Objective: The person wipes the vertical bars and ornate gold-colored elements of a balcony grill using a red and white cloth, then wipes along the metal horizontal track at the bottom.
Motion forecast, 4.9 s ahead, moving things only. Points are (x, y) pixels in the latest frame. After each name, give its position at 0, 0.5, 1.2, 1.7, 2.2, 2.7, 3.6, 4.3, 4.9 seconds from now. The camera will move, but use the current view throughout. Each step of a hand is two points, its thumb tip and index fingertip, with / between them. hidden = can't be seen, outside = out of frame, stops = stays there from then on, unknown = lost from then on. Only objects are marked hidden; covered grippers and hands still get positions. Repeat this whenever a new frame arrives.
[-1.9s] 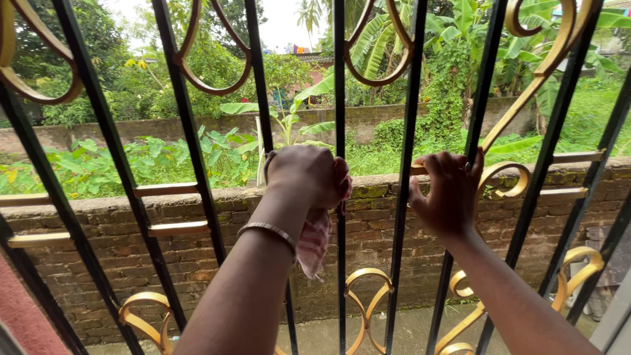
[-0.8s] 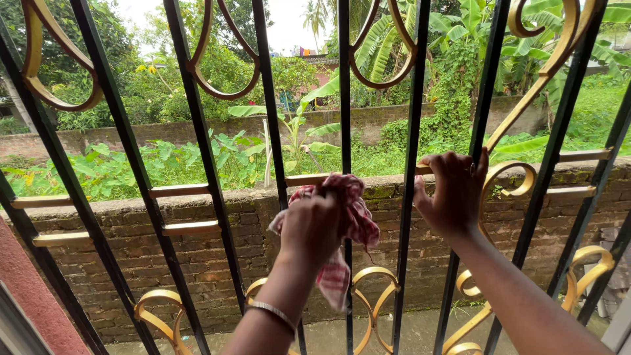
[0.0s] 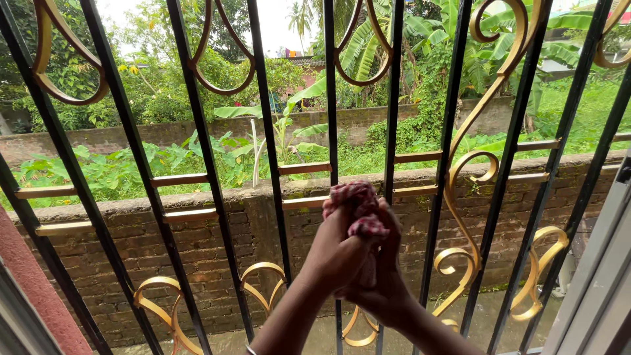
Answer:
red and white checked cloth: (359, 212) (455, 76) (367, 147) (363, 99) (368, 145) (364, 142) (380, 180) (372, 190) (373, 194)
left hand: (372, 231)/(370, 198) (251, 85)/(184, 21) (189, 113)/(145, 81) (173, 108)/(216, 130) (173, 108)/(197, 145) (175, 112)/(198, 146) stops
right hand: (334, 289)/(380, 206) (442, 99)/(466, 70) (365, 183)/(391, 119) (365, 118)/(369, 92) (366, 163)/(363, 151) (358, 155)/(366, 139) (365, 219)/(362, 211) (359, 225)/(357, 220) (369, 219)/(365, 206)

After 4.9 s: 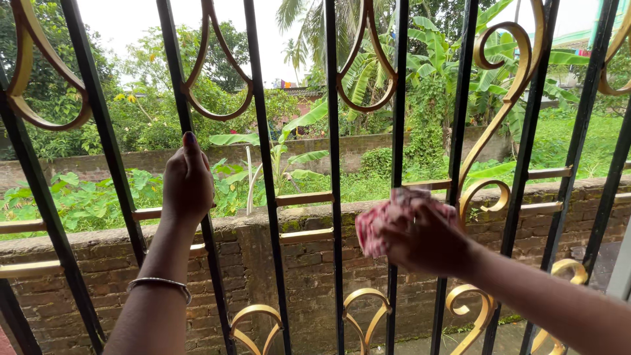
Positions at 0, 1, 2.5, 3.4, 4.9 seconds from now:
red and white checked cloth: (386, 219) (393, 190) (261, 231) (391, 217) (422, 215)
right hand: (383, 247)/(379, 232) (405, 216)/(414, 196) (252, 230)/(270, 205) (387, 217)/(403, 192) (409, 216)/(430, 187)

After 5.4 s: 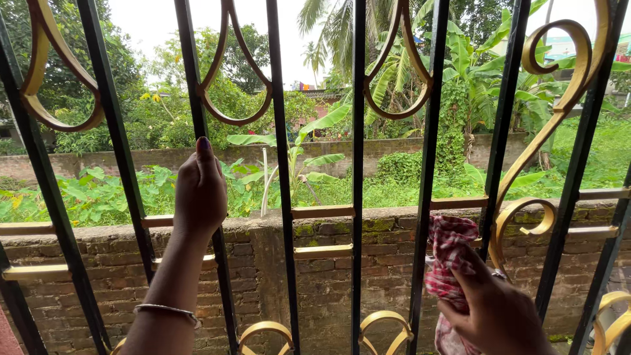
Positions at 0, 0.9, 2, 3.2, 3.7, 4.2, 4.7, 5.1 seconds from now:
red and white checked cloth: (450, 264) (431, 276) (429, 284) (440, 275) (440, 283) (437, 299) (447, 301) (462, 259)
left hand: (200, 142)/(217, 179) (201, 142)/(216, 178) (191, 136)/(211, 173) (250, 177)/(195, 168) (293, 191)/(299, 205) (300, 187)/(293, 202) (298, 190)/(292, 205) (302, 191)/(299, 206)
right hand: (439, 304)/(447, 254) (421, 283)/(444, 242) (422, 287)/(441, 239) (428, 283)/(449, 237) (427, 285)/(450, 238) (422, 282)/(449, 234) (434, 319)/(444, 254) (436, 248)/(451, 199)

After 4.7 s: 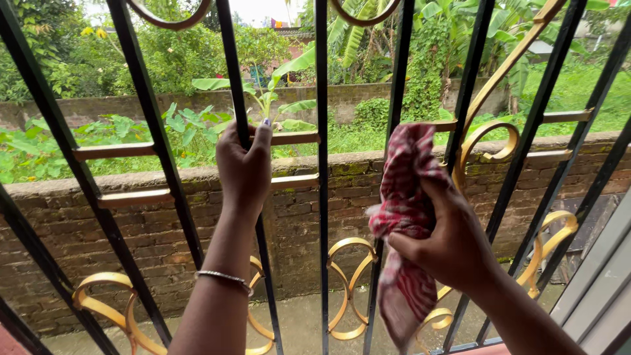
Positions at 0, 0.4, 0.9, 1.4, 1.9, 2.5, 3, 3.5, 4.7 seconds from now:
red and white checked cloth: (406, 222) (423, 187) (403, 164) (398, 218) (396, 216) (350, 242) (344, 252) (345, 250) (312, 148)
left hand: (264, 123)/(259, 138) (269, 125)/(267, 140) (268, 123)/(266, 138) (267, 128)/(264, 143) (267, 124)/(263, 138) (237, 149)/(210, 121) (226, 224)/(224, 179) (207, 188)/(144, 130) (201, 183)/(160, 144)
right hand: (393, 237)/(406, 181) (400, 178)/(417, 132) (385, 186)/(411, 133) (389, 213)/(409, 180) (387, 228)/(400, 181) (341, 251)/(338, 217) (345, 277)/(350, 257) (344, 270)/(352, 253) (303, 150)/(295, 130)

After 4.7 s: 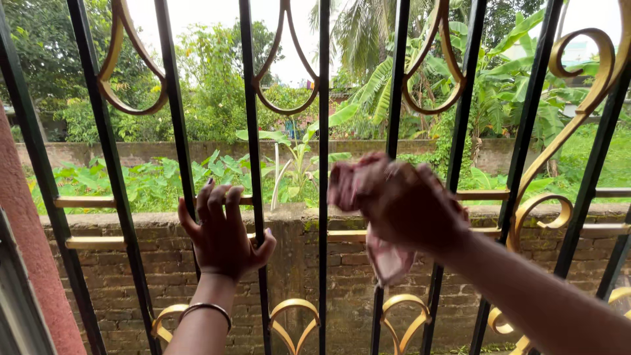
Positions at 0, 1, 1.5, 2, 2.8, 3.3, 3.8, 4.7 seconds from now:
red and white checked cloth: (370, 202) (347, 218) (336, 124) (341, 198) (349, 206) (417, 216) (402, 234) (334, 232)
left hand: (265, 227)/(237, 191) (262, 231)/(232, 196) (269, 238)/(240, 202) (267, 226)/(247, 201) (273, 228)/(249, 201) (276, 229)/(252, 203) (279, 231)/(251, 206) (285, 229)/(253, 198)
right hand: (361, 203)/(355, 185) (329, 262)/(325, 262) (344, 147)/(331, 108) (341, 222)/(345, 180) (354, 230)/(352, 176) (353, 210)/(347, 179) (352, 226)/(358, 216) (355, 248)/(346, 232)

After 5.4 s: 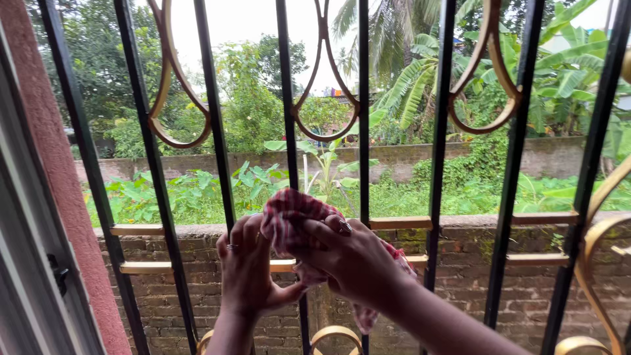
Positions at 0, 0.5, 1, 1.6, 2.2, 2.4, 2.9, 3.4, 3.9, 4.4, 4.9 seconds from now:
red and white checked cloth: (306, 229) (454, 174) (499, 227) (567, 243) (532, 272) (505, 281) (514, 296) (500, 285) (510, 272) (618, 289) (629, 292)
left hand: (310, 276)/(270, 216) (290, 249)/(270, 215) (288, 245)/(262, 219) (284, 246)/(262, 219) (278, 242)/(258, 222) (277, 239)/(257, 222) (278, 241)/(257, 222) (275, 235)/(256, 220) (274, 238)/(256, 222) stops
right hand: (312, 270)/(291, 252) (462, 197)/(460, 183) (497, 250)/(506, 220) (570, 244)/(576, 209) (531, 299)/(530, 244) (514, 324)/(507, 265) (491, 275)/(502, 250) (492, 265)/(500, 250) (507, 290)/(508, 253) (578, 254)/(585, 208) (572, 234)/(584, 215)

